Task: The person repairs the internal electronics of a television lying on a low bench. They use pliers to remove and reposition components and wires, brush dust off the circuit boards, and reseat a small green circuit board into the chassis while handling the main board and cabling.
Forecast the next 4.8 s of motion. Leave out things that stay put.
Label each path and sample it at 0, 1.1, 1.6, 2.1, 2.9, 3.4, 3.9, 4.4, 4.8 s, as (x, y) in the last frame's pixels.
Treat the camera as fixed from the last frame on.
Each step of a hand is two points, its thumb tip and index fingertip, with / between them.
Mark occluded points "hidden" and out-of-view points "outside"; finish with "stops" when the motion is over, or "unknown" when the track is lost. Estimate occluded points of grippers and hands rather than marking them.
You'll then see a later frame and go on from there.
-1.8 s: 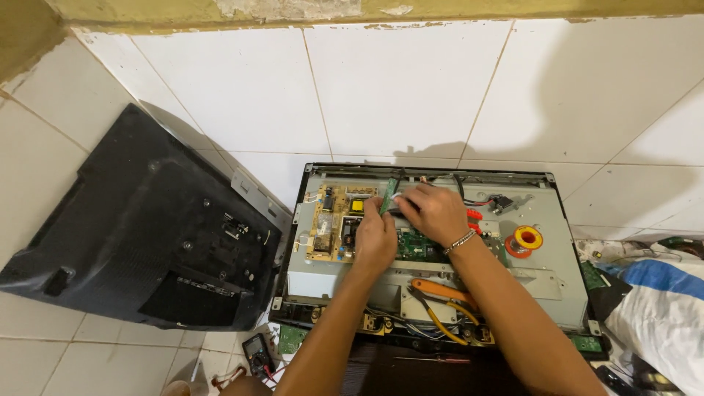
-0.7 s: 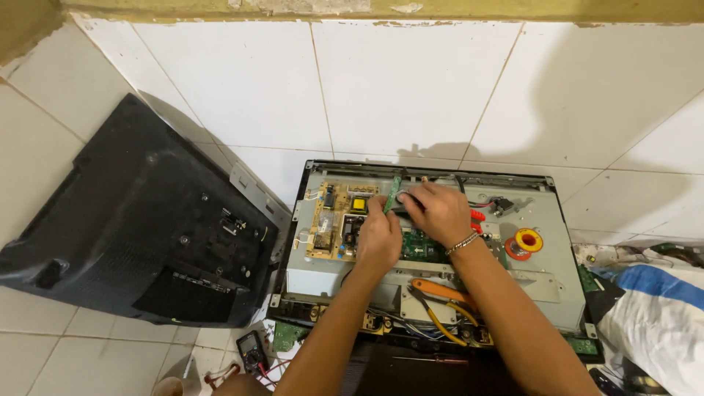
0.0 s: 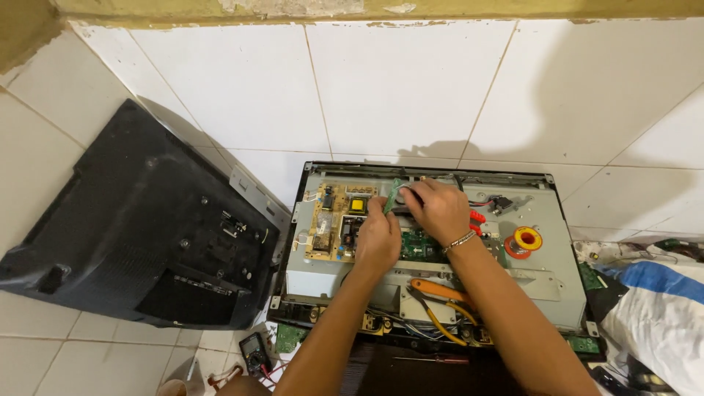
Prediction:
red utility knife: (452, 211) (455, 209) (456, 210) (456, 207) (460, 206) (458, 204) (465, 202) (482, 248) (472, 263)
right hand: (403, 191)/(413, 192) (408, 189)/(416, 190) (407, 191)/(415, 190) (412, 185)/(420, 187) (419, 177)/(426, 180) (416, 181)/(422, 182) (424, 177)/(430, 175) (434, 238)/(442, 229) (477, 215)/(473, 210)

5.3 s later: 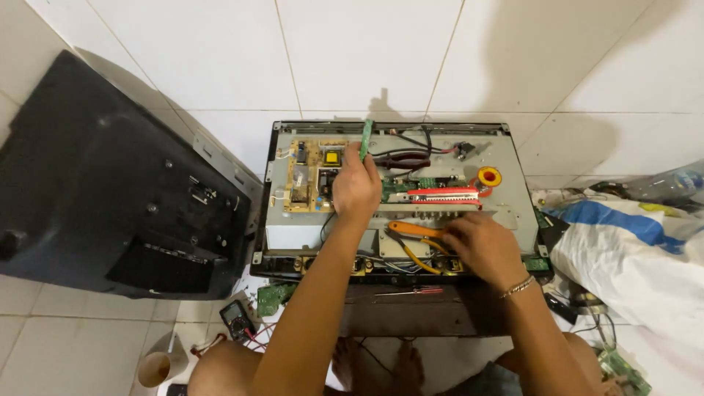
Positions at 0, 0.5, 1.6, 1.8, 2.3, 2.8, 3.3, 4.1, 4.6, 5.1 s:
red utility knife: (440, 196) (440, 196) (440, 196) (440, 196) (440, 196) (440, 196) (440, 196) (440, 196) (438, 196) (455, 159)
orange-handled brush: (430, 233) (437, 231) (425, 136) (420, 140) (442, 222) (437, 239) (426, 229) stops
right hand: (448, 235)/(450, 225) (456, 245)/(452, 228) (401, 140)/(404, 127) (406, 148)/(406, 143) (431, 225)/(433, 211) (435, 246)/(445, 237) (432, 240)/(436, 229) (440, 195)/(437, 185) (436, 192)/(437, 188) (460, 165)/(457, 157)

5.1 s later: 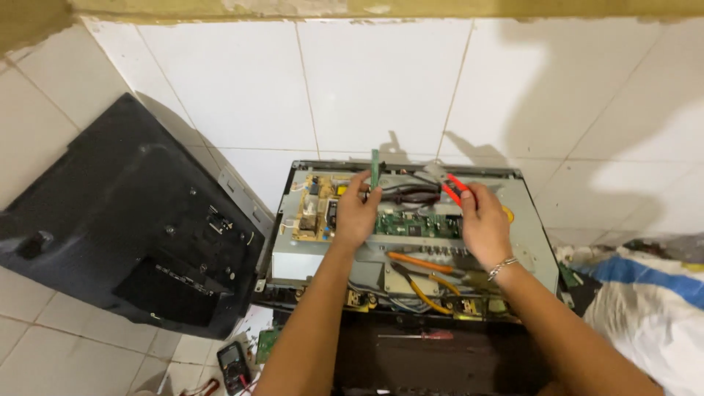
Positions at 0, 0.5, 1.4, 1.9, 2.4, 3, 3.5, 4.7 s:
narrow green circuit board: (375, 172) (354, 180) (378, 177) (379, 174) (382, 178) stops
red utility knife: (458, 191) (431, 202) stops
left hand: (378, 191)/(371, 176) (379, 206)/(367, 182) (381, 203)/(381, 191) (373, 198)/(380, 191) stops
right hand: (462, 196)/(460, 191) (417, 198)/(412, 181) (407, 204)/(397, 189) stops

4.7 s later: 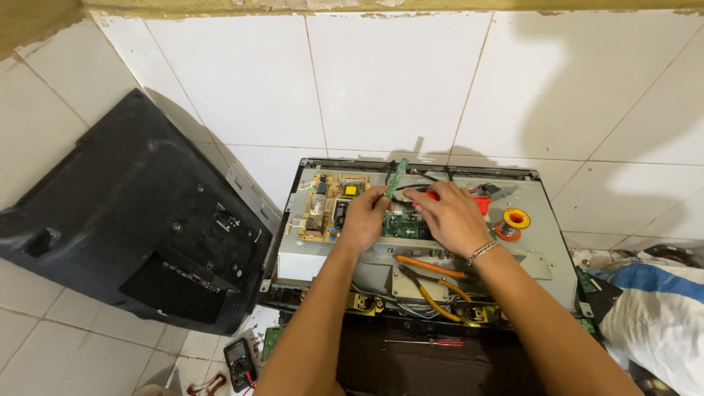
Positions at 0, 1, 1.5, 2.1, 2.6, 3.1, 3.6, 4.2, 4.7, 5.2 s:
right hand: (422, 206)/(411, 193) (421, 205)/(411, 193) (421, 206)/(411, 194) (423, 204)/(414, 192) (427, 200)/(419, 187) (426, 201)/(417, 186) (426, 200)/(418, 185) stops

